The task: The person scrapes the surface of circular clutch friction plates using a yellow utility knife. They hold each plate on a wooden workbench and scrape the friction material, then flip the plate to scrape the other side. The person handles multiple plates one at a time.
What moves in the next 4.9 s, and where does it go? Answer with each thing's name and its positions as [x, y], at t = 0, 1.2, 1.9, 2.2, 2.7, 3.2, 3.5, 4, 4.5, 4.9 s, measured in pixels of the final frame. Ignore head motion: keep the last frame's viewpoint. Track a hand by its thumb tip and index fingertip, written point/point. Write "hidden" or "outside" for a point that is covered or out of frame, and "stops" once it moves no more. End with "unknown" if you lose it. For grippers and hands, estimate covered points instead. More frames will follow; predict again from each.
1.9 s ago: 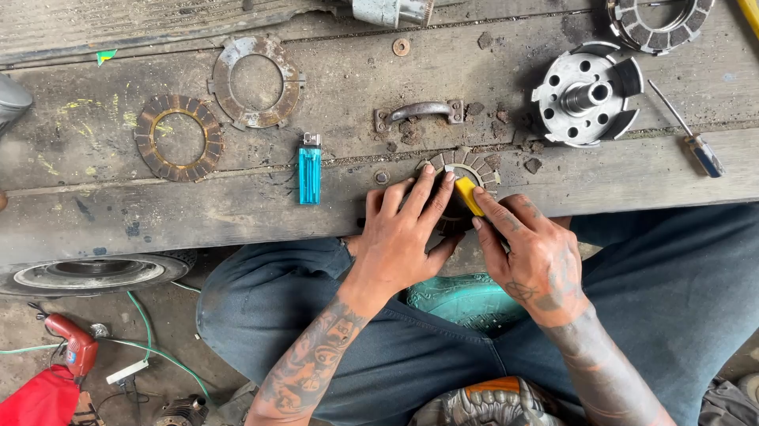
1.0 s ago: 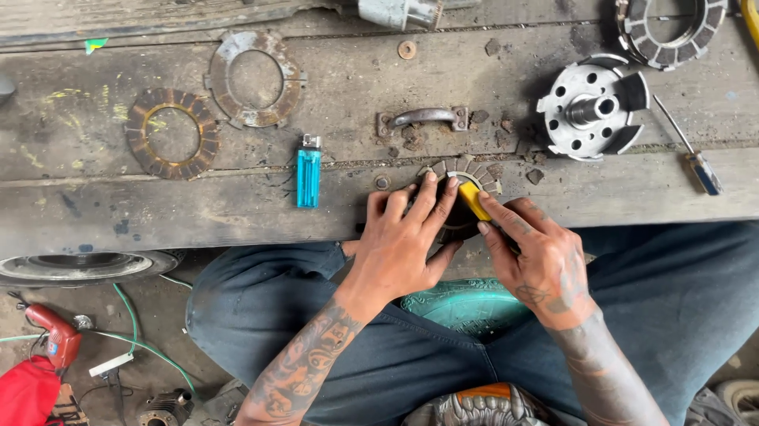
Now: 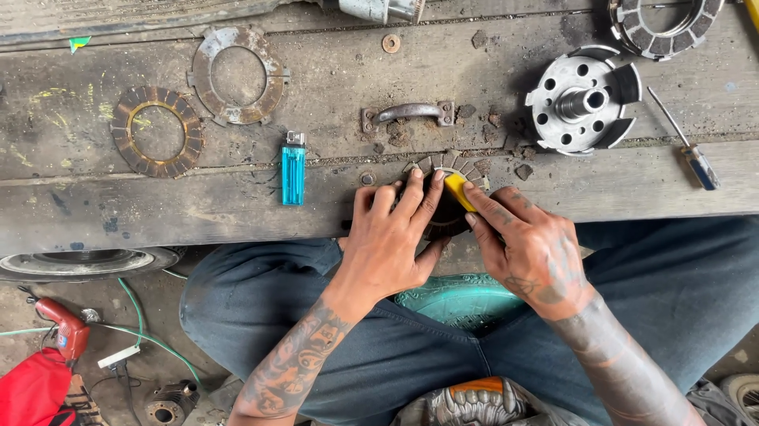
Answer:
yellow utility knife: [463, 194] [472, 195] [463, 199] [460, 201] [456, 205] [454, 206] [454, 202] [456, 196] [447, 177] [458, 203]
grey clutch friction plate: [446, 194] [435, 198] [438, 198] [432, 202] [428, 204] [437, 195] stops
left hand: [444, 241]/[442, 176] [453, 250]/[422, 169] [445, 243]/[422, 169] [442, 243]/[416, 171] [441, 242]/[415, 174] [441, 233]/[437, 185] [447, 224]/[444, 185] [448, 225]/[447, 181] [446, 228]/[442, 176] [447, 230]/[449, 188]
right hand: [477, 217]/[461, 188] [476, 219]/[481, 182] [466, 225]/[471, 185] [461, 227]/[469, 187] [457, 230]/[462, 190] [456, 228]/[455, 194] [460, 221]/[458, 191] [463, 215]/[459, 184] [456, 203]/[454, 170] [466, 221]/[462, 191]

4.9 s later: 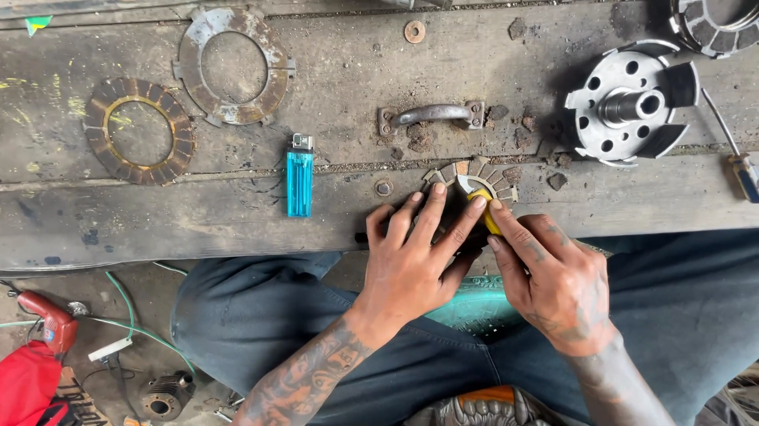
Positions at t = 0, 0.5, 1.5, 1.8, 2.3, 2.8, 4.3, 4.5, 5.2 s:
yellow utility knife: [490, 218] [489, 215] [488, 216] [487, 212] [487, 209] [489, 210] [491, 212] [490, 208] [481, 201]
left hand: [474, 245]/[481, 201] [473, 246]/[480, 199] [468, 248]/[480, 201] [475, 246]/[479, 201] [471, 247]/[478, 194] [468, 251]/[477, 194] [468, 252]/[480, 196] [472, 252]/[475, 194] [473, 253]/[459, 193]
right hand: [497, 237]/[495, 204] [499, 234]/[494, 199] [496, 238]/[490, 199] [494, 235]/[488, 197] [497, 229]/[488, 192] [499, 231]/[491, 193] [504, 235]/[490, 194] [500, 229]/[485, 186] [509, 227]/[482, 183]

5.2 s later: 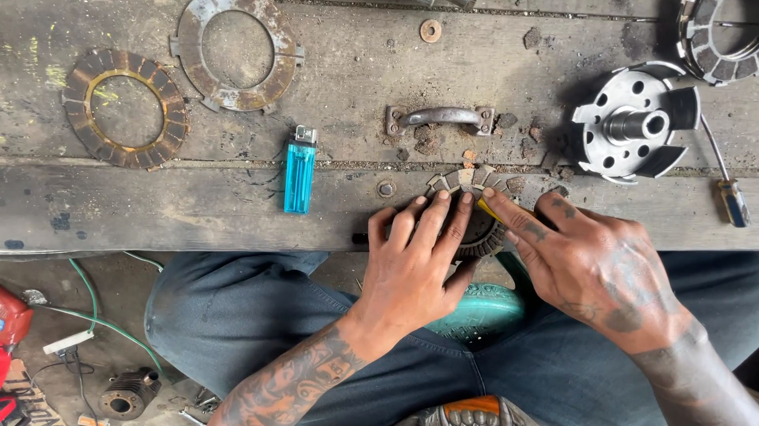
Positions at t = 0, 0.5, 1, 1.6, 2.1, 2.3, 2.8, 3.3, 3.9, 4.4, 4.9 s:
yellow utility knife: [487, 208] [488, 208] [486, 206] [487, 201] [484, 194] [484, 207] [486, 213] [485, 214] [485, 204] [488, 203] [575, 247]
left hand: [476, 260]/[467, 198] [474, 261]/[468, 196] [474, 260]/[466, 193] [477, 262]/[465, 187] [477, 260]/[466, 182] [475, 259]/[466, 192] [477, 254]/[470, 196] [478, 256]/[471, 195] [476, 262]/[469, 190] stops
right hand: [514, 236]/[491, 190] [509, 232]/[487, 190] [507, 229]/[487, 187] [503, 222]/[486, 177] [498, 215]/[485, 171] [497, 229]/[487, 184] [500, 236]/[492, 193] [495, 236]/[489, 193] [499, 228]/[487, 187] [505, 224]/[489, 182] [581, 268]/[588, 225]

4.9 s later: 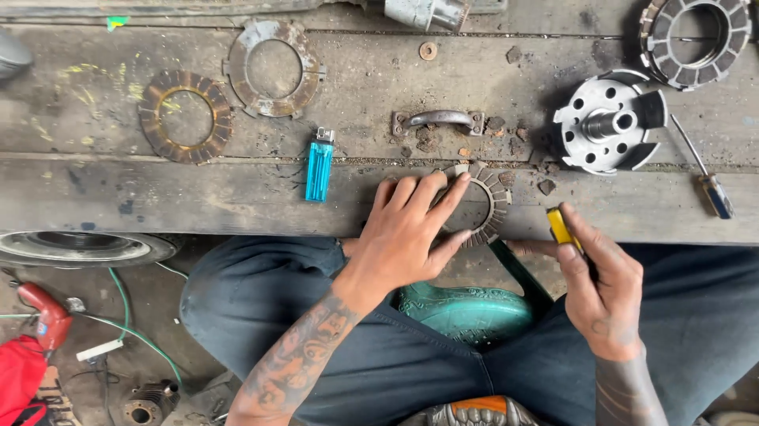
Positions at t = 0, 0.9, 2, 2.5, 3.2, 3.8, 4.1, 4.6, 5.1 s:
yellow utility knife: [561, 230] [621, 351] [540, 258] [496, 211] [494, 201] [494, 198] stops
grey clutch friction plate: [468, 205] [470, 216] [476, 219] [478, 205] stops
left hand: [469, 233]/[465, 175] [471, 215]/[476, 181] [469, 252]/[452, 203] [462, 239]/[475, 196] [470, 240]/[472, 190] [491, 241]/[471, 189] stops
right hand: [567, 248]/[572, 210] [627, 376]/[623, 326] [541, 278]/[546, 240] [504, 230]/[494, 203] [510, 222]/[499, 187] [515, 217]/[499, 186] [514, 216]/[498, 187] [499, 215]/[492, 185] [500, 217]/[491, 185]

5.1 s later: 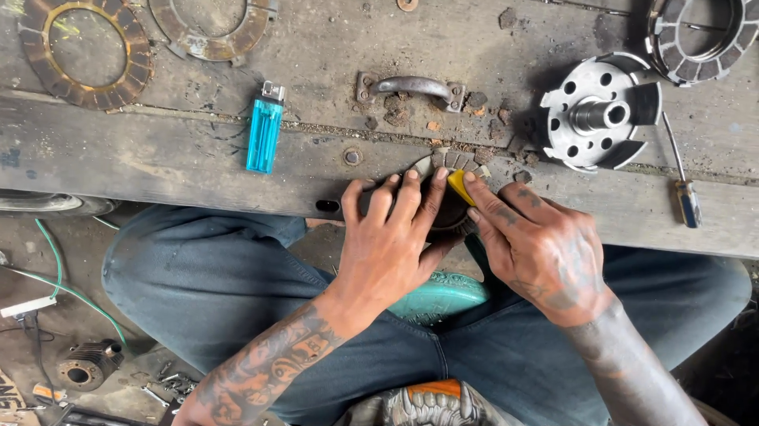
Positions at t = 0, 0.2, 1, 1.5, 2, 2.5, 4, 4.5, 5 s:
yellow utility knife: [463, 189] [462, 188] [467, 199] [466, 188] [464, 189] [462, 187] [464, 193] [524, 193] [554, 276]
left hand: [457, 235]/[442, 172] [458, 236]/[444, 173] [459, 233]/[455, 186] [458, 232]/[453, 179] [461, 228]/[451, 176] [460, 231]/[449, 174] [451, 231]/[452, 177] [450, 214]/[443, 156] [440, 204]/[435, 176]
right hand: [472, 212]/[466, 175] [475, 210]/[470, 174] [473, 220]/[467, 183] [478, 206]/[467, 170] [474, 207]/[462, 167] [471, 204]/[461, 167] [467, 210]/[464, 171] [525, 210]/[530, 170] [556, 300]/[568, 261]

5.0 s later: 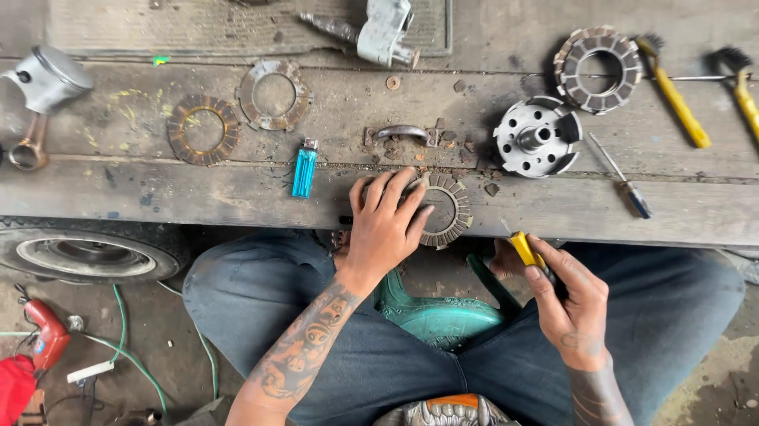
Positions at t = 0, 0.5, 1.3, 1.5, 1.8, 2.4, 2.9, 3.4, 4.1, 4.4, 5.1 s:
yellow utility knife: [525, 251] [524, 290] [499, 231] [501, 212] [511, 196] [513, 200] [521, 202] [524, 198] [518, 196] [521, 195] [515, 200]
rusty brown clutch friction plate: [203, 130] [203, 130] [203, 130] [205, 129] [215, 134] [217, 136] [180, 162] [182, 162] [170, 147] [201, 119] [201, 119]
left hand: [431, 206]/[425, 186] [445, 262]/[427, 208] [290, 153]/[283, 131] [230, 153]/[223, 142] [227, 151]/[231, 148] [257, 161]/[226, 144] [134, 171]/[135, 158] [127, 184]/[120, 161] [164, 169]/[168, 157] [219, 154]/[215, 144] [454, 243]/[445, 184]
right hand: [530, 270]/[534, 238] [530, 311]/[534, 274] [503, 250]/[511, 216] [506, 229]/[513, 199] [516, 211]/[518, 184] [516, 210]/[517, 183] [525, 211]/[524, 187] [531, 206]/[524, 182] [521, 203]/[513, 192] [527, 207]/[519, 190] [521, 212]/[515, 187]

